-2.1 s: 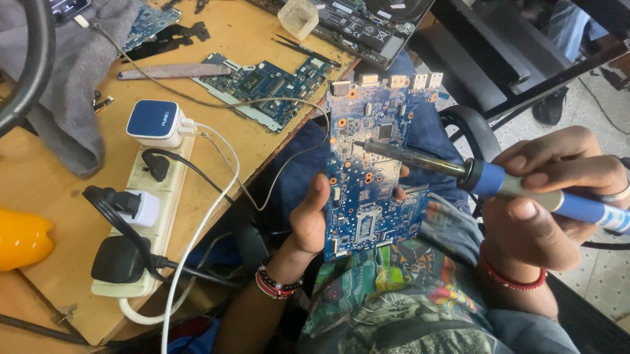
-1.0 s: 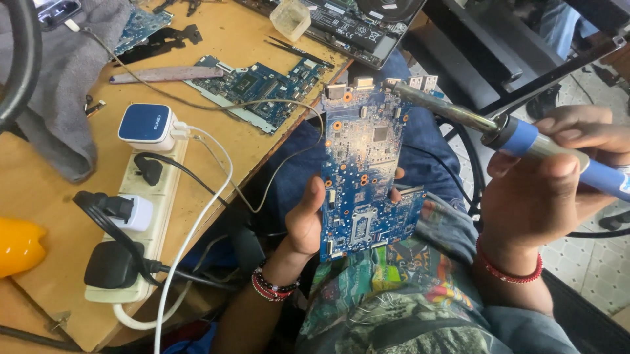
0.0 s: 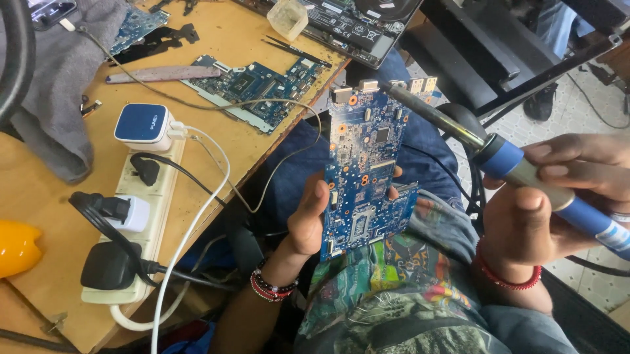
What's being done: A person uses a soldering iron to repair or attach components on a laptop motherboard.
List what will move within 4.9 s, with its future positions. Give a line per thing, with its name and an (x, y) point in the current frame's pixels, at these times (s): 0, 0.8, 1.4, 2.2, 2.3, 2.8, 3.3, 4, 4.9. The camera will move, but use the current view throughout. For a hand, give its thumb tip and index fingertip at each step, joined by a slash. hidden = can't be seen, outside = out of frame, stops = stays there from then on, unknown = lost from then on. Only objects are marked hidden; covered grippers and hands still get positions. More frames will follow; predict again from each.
blue-handled soldering iron: (502, 159) (510, 166) (526, 158) (504, 165) (506, 166) (500, 171) (472, 187) stops
right hand: (529, 192)/(554, 178) (540, 209)/(566, 199) (549, 176)/(559, 168) (554, 194)/(555, 176) (555, 196)/(553, 176) (537, 204)/(548, 185) (502, 214)/(522, 202) (498, 210)/(518, 195) (499, 207)/(524, 194)

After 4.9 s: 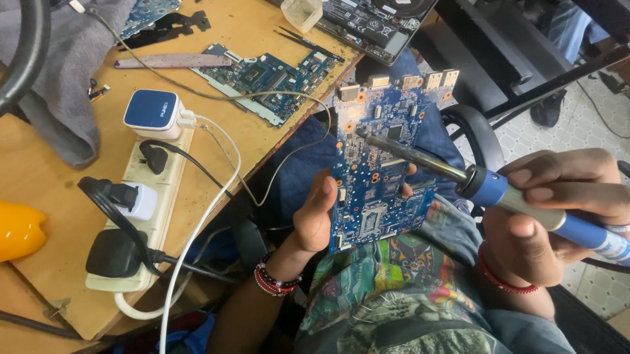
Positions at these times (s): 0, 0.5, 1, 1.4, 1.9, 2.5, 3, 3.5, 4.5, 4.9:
right hand: (519, 215)/(545, 203) (524, 218)/(545, 205) (521, 216)/(543, 202) (519, 214)/(542, 203) (514, 211)/(543, 201) (534, 213)/(552, 197) (523, 209)/(544, 193) (522, 207)/(544, 192) (527, 210)/(546, 196) (525, 213)/(548, 198)

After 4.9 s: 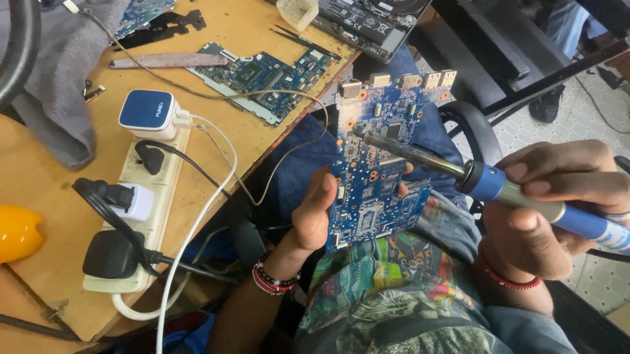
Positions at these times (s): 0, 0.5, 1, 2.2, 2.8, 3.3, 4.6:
blue laptop motherboard: (379, 167) (382, 167) (382, 168) (383, 169) (383, 167) (382, 166) (329, 142)
blue-handled soldering iron: (488, 183) (492, 179) (496, 184) (536, 168) (520, 173) (515, 176) (544, 166)
left hand: (337, 180)/(392, 168) (337, 178)/(392, 170) (338, 180)/(394, 169) (338, 182)/(393, 169) (337, 181)/(393, 166) (339, 182)/(392, 164) (292, 169)/(339, 125)
right hand: (522, 210)/(545, 195) (531, 208)/(550, 192) (537, 211)/(555, 195) (574, 208)/(582, 192) (544, 208)/(567, 203) (535, 206)/(560, 214) (586, 211)/(591, 199)

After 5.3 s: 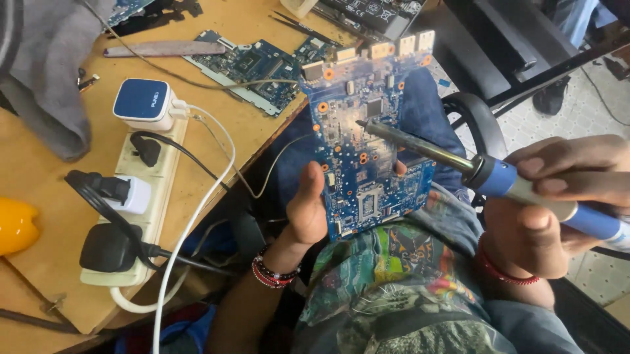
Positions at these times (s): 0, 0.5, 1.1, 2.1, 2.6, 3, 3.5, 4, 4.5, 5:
blue laptop motherboard: (368, 145) (382, 154) (382, 156) (381, 156) (382, 157) stops
blue-handled soldering iron: (496, 178) (493, 184) (492, 185) (492, 192) (495, 186) (493, 186) (497, 181) stops
left hand: (318, 168)/(390, 158) (329, 174)/(399, 161) (330, 175)/(395, 159) (332, 177)/(391, 163) stops
right hand: (537, 210)/(552, 194) (530, 217)/(549, 202) (529, 216)/(548, 201) (532, 221)/(549, 215) (534, 217)/(552, 206) (532, 216)/(548, 203) (539, 213)/(552, 198) stops

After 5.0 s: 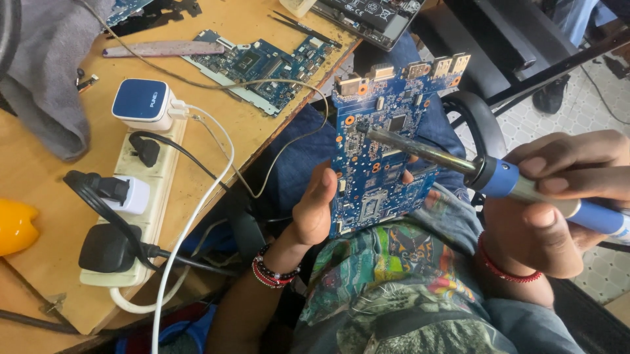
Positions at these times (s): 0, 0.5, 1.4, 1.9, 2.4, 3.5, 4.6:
right hand: (541, 209)/(554, 194) (542, 209)/(555, 194) (542, 209)/(554, 194) (548, 210)/(561, 197) (549, 209)/(560, 196) (536, 207)/(555, 196) (535, 195)/(551, 182)

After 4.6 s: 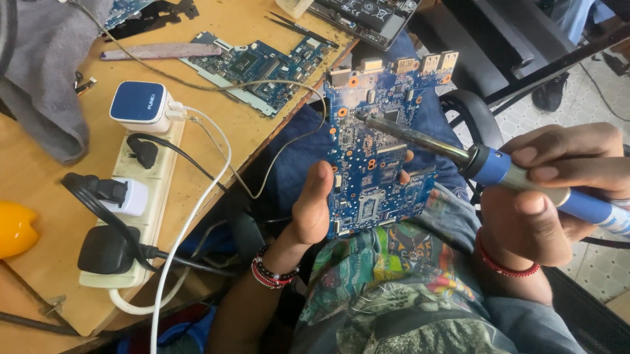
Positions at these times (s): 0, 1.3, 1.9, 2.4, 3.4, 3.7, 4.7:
blue-handled soldering iron: (491, 166) (485, 167) (490, 174) (489, 174) (493, 178) (493, 178) (494, 186)
right hand: (532, 193)/(548, 181) (527, 195)/(547, 183) (529, 202)/(549, 190) (530, 201)/(545, 188) (534, 205)/(552, 194) (533, 206)/(552, 195) (536, 216)/(553, 208)

